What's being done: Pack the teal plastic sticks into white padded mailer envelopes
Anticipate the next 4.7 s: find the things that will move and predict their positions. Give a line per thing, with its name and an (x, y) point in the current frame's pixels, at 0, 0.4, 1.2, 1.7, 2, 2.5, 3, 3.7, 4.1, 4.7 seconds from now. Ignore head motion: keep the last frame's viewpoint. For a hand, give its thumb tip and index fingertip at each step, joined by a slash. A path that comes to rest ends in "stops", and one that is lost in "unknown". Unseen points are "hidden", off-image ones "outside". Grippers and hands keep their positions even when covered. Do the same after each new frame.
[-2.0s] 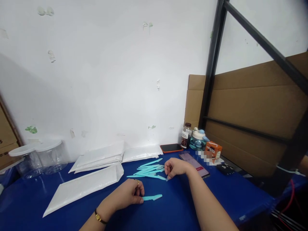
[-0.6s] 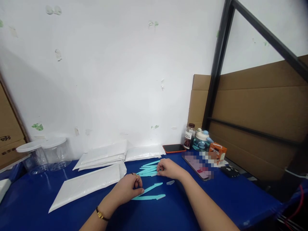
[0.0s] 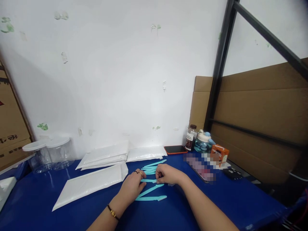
teal plastic stick: (147, 180) (146, 186) (145, 190) stops
teal plastic stick: hidden hidden hidden (148, 173) (148, 176) (149, 181) hidden hidden hidden hidden
teal plastic stick: hidden hidden hidden hidden hidden hidden hidden (149, 167) (144, 177) hidden
left hand: (144, 183)/(145, 179) (143, 187)/(143, 188) (146, 181)/(146, 185) (143, 180)/(144, 176) (144, 177)/(144, 183) (142, 181)/(145, 176) (138, 178)/(139, 183) (141, 173)/(144, 165) (138, 176)/(139, 181) (141, 173)/(144, 162)
right hand: (157, 184)/(157, 180) (169, 183)/(168, 179) (162, 182)/(161, 178) (162, 172)/(159, 170) (160, 177)/(160, 175) (161, 174)/(159, 173) (167, 175)/(165, 176) (159, 167)/(158, 168) (166, 171)/(165, 172) (163, 167)/(161, 167)

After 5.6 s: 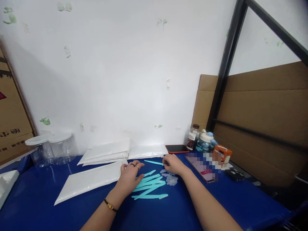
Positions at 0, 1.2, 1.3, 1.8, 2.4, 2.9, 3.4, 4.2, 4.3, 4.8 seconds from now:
teal plastic stick: (154, 162) (141, 167) (142, 167) (149, 173) (150, 179) (148, 166) (149, 166) (151, 167) (150, 167) (152, 164)
left hand: (142, 174)/(145, 166) (138, 167)/(139, 170) (138, 167)/(138, 171) (145, 173)/(147, 176) (149, 184)/(152, 186) (144, 167)/(146, 167) (143, 167)/(145, 168) (146, 168)/(148, 168) (145, 168)/(146, 164) (143, 170)/(143, 170)
right hand: (166, 165)/(164, 165) (166, 166)/(164, 168) (167, 165)/(164, 166) (170, 167)/(168, 165) (164, 168)/(160, 161) (165, 166)/(165, 165) (163, 165)/(163, 165) (159, 167)/(158, 167) (160, 166)/(160, 166) (163, 170)/(162, 169)

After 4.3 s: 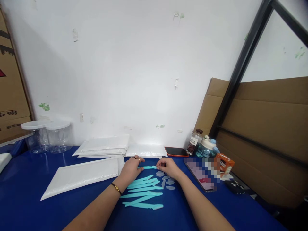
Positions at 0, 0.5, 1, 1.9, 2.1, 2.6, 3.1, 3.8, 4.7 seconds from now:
teal plastic stick: hidden hidden hidden hidden hidden hidden hidden (146, 179) (150, 173)
teal plastic stick: hidden hidden hidden (146, 181) (144, 179) (145, 176) (148, 172) (149, 168) hidden
teal plastic stick: (141, 180) (143, 171) (147, 170) (149, 166) (149, 166) (149, 166) hidden hidden hidden
small translucent plastic cap: (160, 174) (159, 171) (156, 169) hidden hidden hidden hidden hidden hidden
small translucent plastic cap: hidden (160, 177) (160, 177) (161, 177) (159, 174) (160, 173) (158, 171) hidden hidden
small translucent plastic cap: hidden hidden hidden hidden hidden hidden hidden (168, 174) (159, 172)
left hand: (142, 167)/(144, 163) (140, 169)/(140, 170) (142, 170)/(142, 174) (143, 184)/(141, 181) (141, 176)/(141, 180) (141, 174)/(141, 178) (142, 171)/(142, 175) (143, 180)/(142, 180) (146, 172)/(146, 174)
right hand: (158, 168)/(157, 168) (160, 172)/(160, 171) (158, 169)/(157, 171) (162, 176)/(161, 174) (162, 176)/(162, 174) (162, 174)/(163, 174) (161, 172)/(161, 172) (171, 174)/(169, 173) (160, 173)/(160, 174)

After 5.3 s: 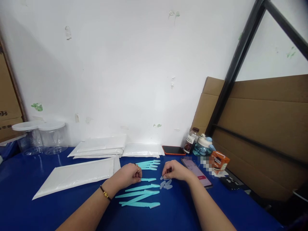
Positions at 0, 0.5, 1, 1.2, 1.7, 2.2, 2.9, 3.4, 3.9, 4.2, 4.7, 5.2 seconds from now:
teal plastic stick: (141, 198) (141, 198) (141, 198) (141, 198) (141, 198) (141, 198) (141, 198) (141, 198) (141, 198) (141, 198) (141, 198) (145, 181)
teal plastic stick: (134, 194) (134, 194) (134, 194) (134, 194) (134, 194) (134, 194) (134, 194) (143, 176) (142, 170) (143, 171) (146, 171) (146, 172)
teal plastic stick: (142, 187) (142, 187) (142, 187) (142, 187) (143, 174) (145, 174) (145, 171) hidden hidden hidden hidden hidden
teal plastic stick: (143, 180) (145, 173) (146, 173) (146, 169) (145, 169) hidden hidden hidden hidden hidden hidden hidden
small translucent plastic cap: (163, 178) (158, 173) (154, 172) (155, 169) hidden hidden hidden hidden hidden hidden hidden hidden
small translucent plastic cap: hidden hidden hidden hidden (162, 171) (155, 173) hidden hidden hidden hidden hidden hidden
small translucent plastic cap: hidden hidden hidden hidden hidden hidden (158, 178) (157, 174) (153, 172) (157, 168) stops
small translucent plastic cap: hidden hidden hidden hidden hidden hidden hidden (170, 183) (170, 183) (170, 183) (170, 183) (163, 179)
left hand: (140, 179)/(139, 181) (140, 173)/(140, 177) (141, 171)/(141, 176) (142, 168)/(143, 168) (137, 175)/(139, 176) (140, 174)/(141, 175) (138, 184)/(137, 185) (137, 176)/(138, 177) (138, 168)/(137, 170) (138, 168)/(137, 171) (142, 170)/(144, 172) (143, 182)/(142, 183)
right hand: (165, 178)/(164, 177) (161, 172)/(160, 174) (157, 172)/(156, 174) (159, 167)/(156, 168) (165, 173)/(164, 174) (157, 173)/(154, 174) (161, 179)/(158, 179) (159, 176)/(159, 175) (157, 173)/(155, 173) (160, 169)/(159, 168) (157, 170)/(154, 170) (167, 181)/(166, 180)

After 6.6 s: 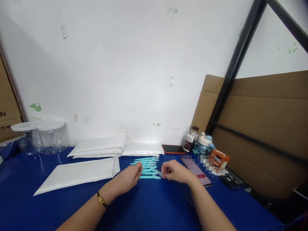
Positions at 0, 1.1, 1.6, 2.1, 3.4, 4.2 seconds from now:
white padded mailer envelope: (77, 173) (77, 173) (77, 173) (77, 173) (77, 173) (119, 159)
bunch of teal plastic sticks: hidden hidden (148, 168) (155, 165) (170, 160) (173, 142)
teal plastic stick: (143, 177) (144, 170) hidden hidden hidden hidden
small translucent plastic cap: (161, 175) (154, 165) hidden hidden hidden hidden
left hand: (142, 171)/(142, 176) (142, 177)/(136, 182) (147, 184)/(146, 160) (148, 178)/(149, 164) (134, 192)/(133, 156) (120, 167)/(120, 156)
right hand: (164, 177)/(163, 177) (159, 164)/(155, 165) (162, 176)/(160, 177) (164, 164)/(162, 161) (162, 155)/(162, 151) (171, 132)/(164, 139)

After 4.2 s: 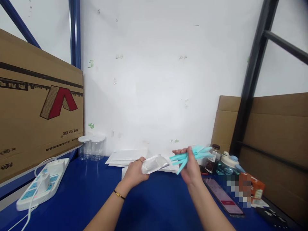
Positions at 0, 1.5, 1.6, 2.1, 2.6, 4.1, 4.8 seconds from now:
white padded mailer envelope: (147, 167) (161, 178) (160, 178) (158, 176) (151, 168) (152, 203) (135, 141)
bunch of teal plastic sticks: (192, 156) (186, 156) (186, 157) (175, 154) hidden hidden hidden
left hand: (147, 175)/(146, 166) (161, 190)/(161, 173) (161, 191)/(161, 174) (165, 186)/(162, 171) (159, 173)/(151, 160) (161, 170)/(158, 174) (135, 143)/(136, 142)
right hand: (189, 147)/(183, 153) (185, 146)/(184, 156) (185, 145)/(184, 155) (167, 151)/(165, 155) (164, 145)/(163, 139) (163, 179)/(164, 179) (187, 164)/(185, 163)

